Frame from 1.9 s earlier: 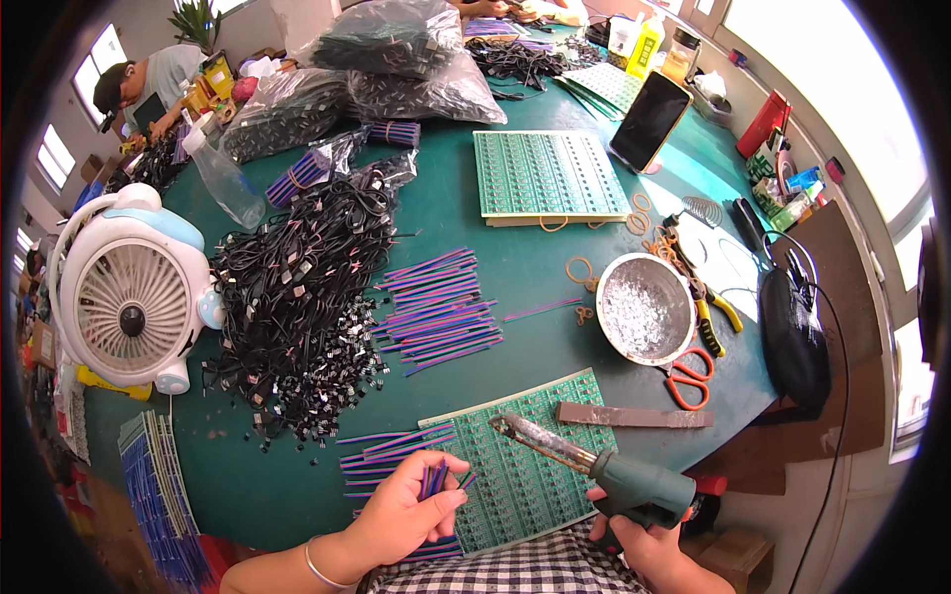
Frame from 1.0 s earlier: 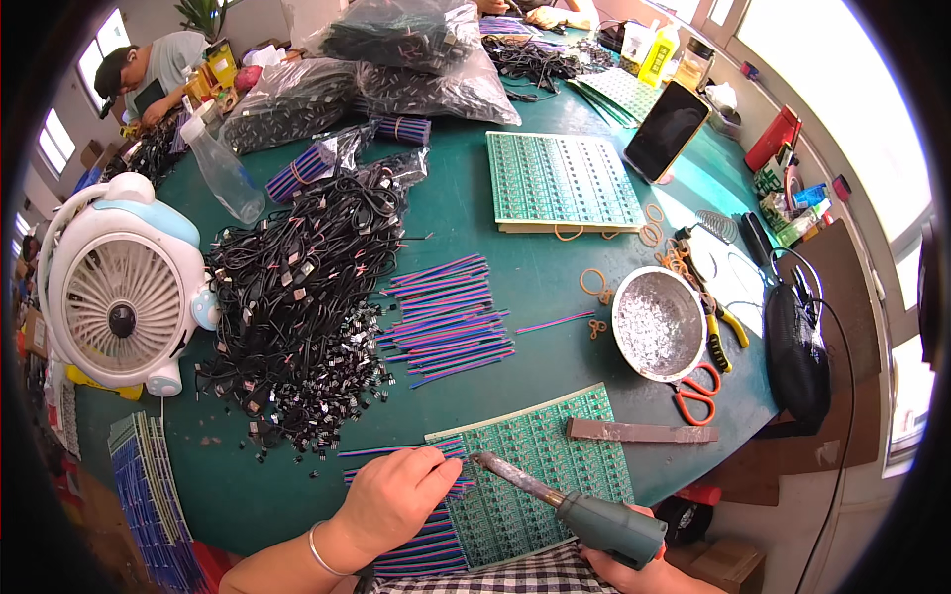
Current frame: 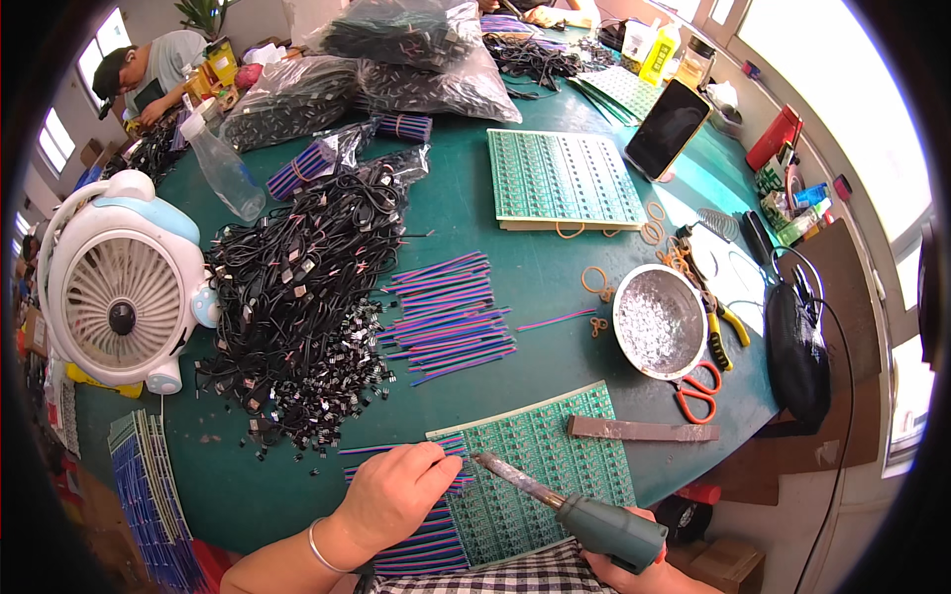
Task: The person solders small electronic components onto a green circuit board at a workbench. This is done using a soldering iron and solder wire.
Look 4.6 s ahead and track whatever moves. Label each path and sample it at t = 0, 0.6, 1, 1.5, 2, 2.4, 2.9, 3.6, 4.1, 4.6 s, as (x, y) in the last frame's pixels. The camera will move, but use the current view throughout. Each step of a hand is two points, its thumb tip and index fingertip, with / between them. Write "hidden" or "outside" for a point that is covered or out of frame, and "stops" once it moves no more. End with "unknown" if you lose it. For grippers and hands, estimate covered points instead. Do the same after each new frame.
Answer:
green soldering iron: (575, 512) (573, 515) (571, 514) (572, 511) (666, 470) (725, 428) (611, 494) (600, 501) (606, 502) (593, 514)
small bunch of blue and pink wires: hidden hidden hidden hidden hidden (397, 491) (457, 537) (453, 531) (432, 505) hidden
left hand: (434, 482)/(453, 465) (433, 481)/(452, 465) (434, 481)/(452, 464) (435, 479)/(453, 466) (439, 478)/(457, 464) (430, 501)/(447, 486) (470, 520)/(478, 508) (461, 512)/(477, 503) (459, 514)/(453, 496) (433, 497)/(457, 476)
right hand: (586, 547)/(600, 516) (584, 551)/(600, 517) (584, 552)/(600, 516) (583, 546)/(596, 517) (648, 521)/(657, 493) (705, 480)/(721, 446) (610, 538)/(619, 505) (602, 548)/(605, 511) (610, 550)/(614, 510) (591, 557)/(598, 536)

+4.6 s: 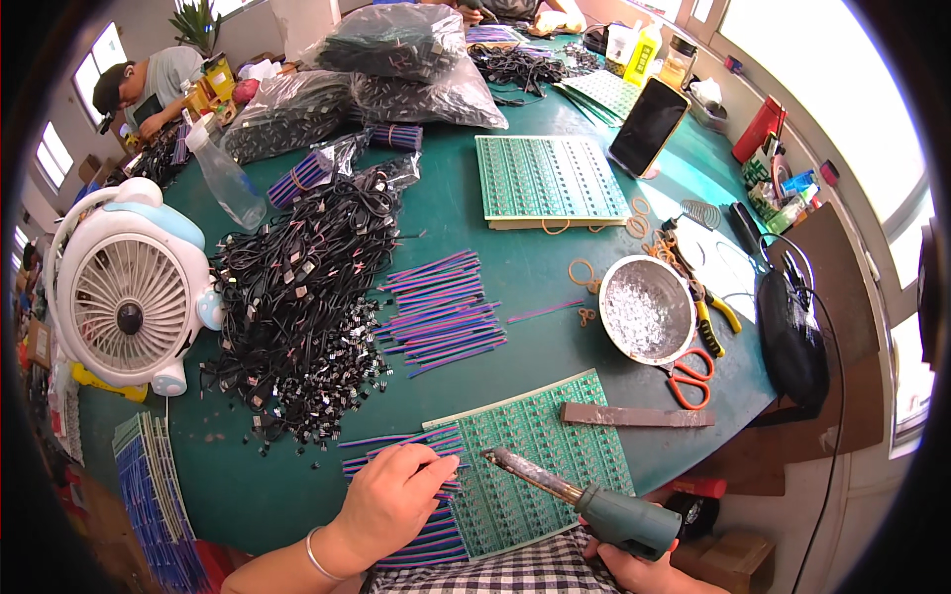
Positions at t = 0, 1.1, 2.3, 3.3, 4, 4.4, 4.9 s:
green soldering iron: (591, 503) (573, 507) (568, 511) (574, 514) (604, 489) (603, 490) (593, 511)
small bunch of blue and pink wires: hidden hidden hidden hidden (434, 537) (444, 519) hidden
left hand: (432, 488)/(454, 465) (436, 483)/(454, 466) (443, 481)/(453, 465) (440, 481)/(454, 467) (455, 519)/(472, 486) (456, 507)/(466, 486) (440, 496)/(456, 479)
right hand: (591, 546)/(597, 525) (583, 543)/(597, 512) (578, 550)/(597, 513) (582, 552)/(600, 515) (613, 536)/(614, 500) (611, 539)/(612, 500) (592, 551)/(599, 527)

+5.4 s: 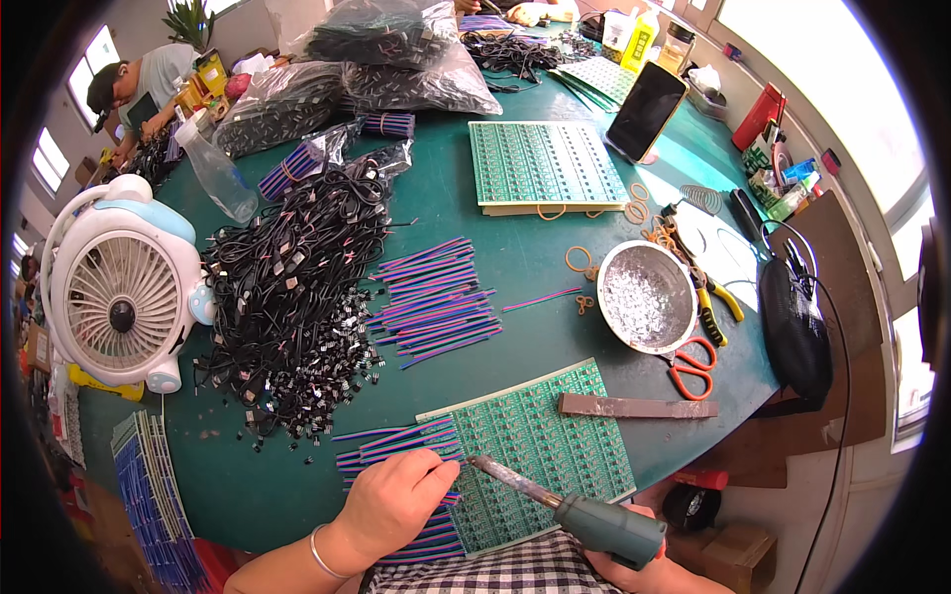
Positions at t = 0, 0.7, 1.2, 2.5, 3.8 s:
green soldering iron: (574, 512) (575, 513) (576, 514) (695, 412) (596, 521)
right hand: (583, 549)/(600, 513) (585, 552)/(595, 523) (582, 555)/(594, 522) (713, 489)/(744, 420) (602, 549)/(605, 524)

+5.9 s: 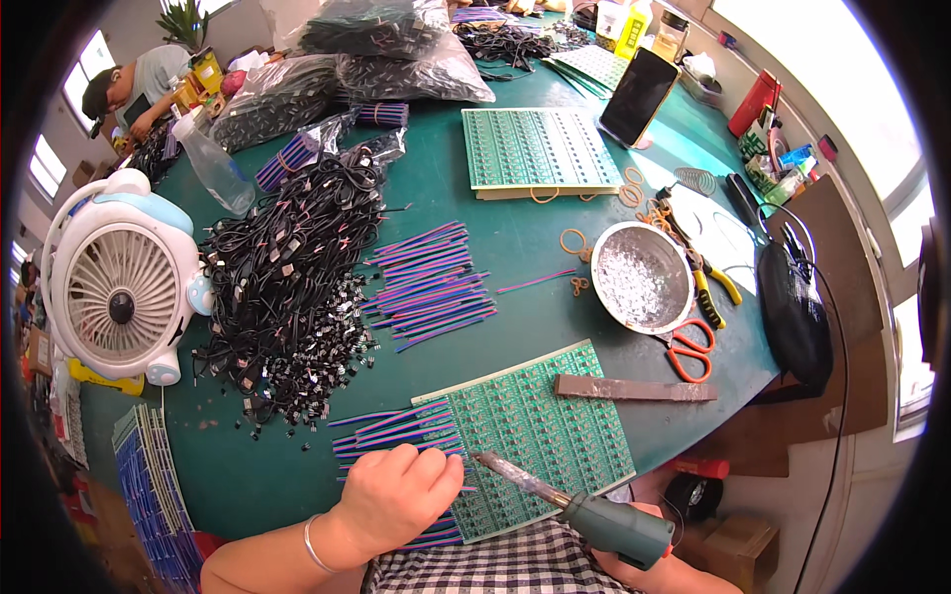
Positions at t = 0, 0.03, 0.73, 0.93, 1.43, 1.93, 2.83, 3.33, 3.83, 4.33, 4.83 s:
green soldering iron: (580, 509) (580, 510) (595, 502) (597, 500) (593, 506) (583, 510) (573, 514) (573, 515) (572, 515) (598, 498) (597, 507)
left hand: (440, 480)/(452, 467) (440, 480)/(452, 467) (440, 482)/(452, 467) (435, 482)/(451, 469) (437, 484)/(453, 465) (444, 486)/(455, 472) (441, 486)/(454, 474) (445, 487)/(455, 475) (444, 488)/(457, 475) (444, 493)/(459, 474) (452, 495)/(452, 478)
right hand: (586, 547)/(589, 518) (587, 547)/(591, 518) (600, 543)/(596, 516) (596, 541)/(599, 511) (596, 546)/(605, 513) (591, 553)/(609, 510) (588, 553)/(595, 521) (589, 550)/(585, 534) (589, 551)/(587, 533) (606, 544)/(613, 505) (603, 552)/(600, 520)

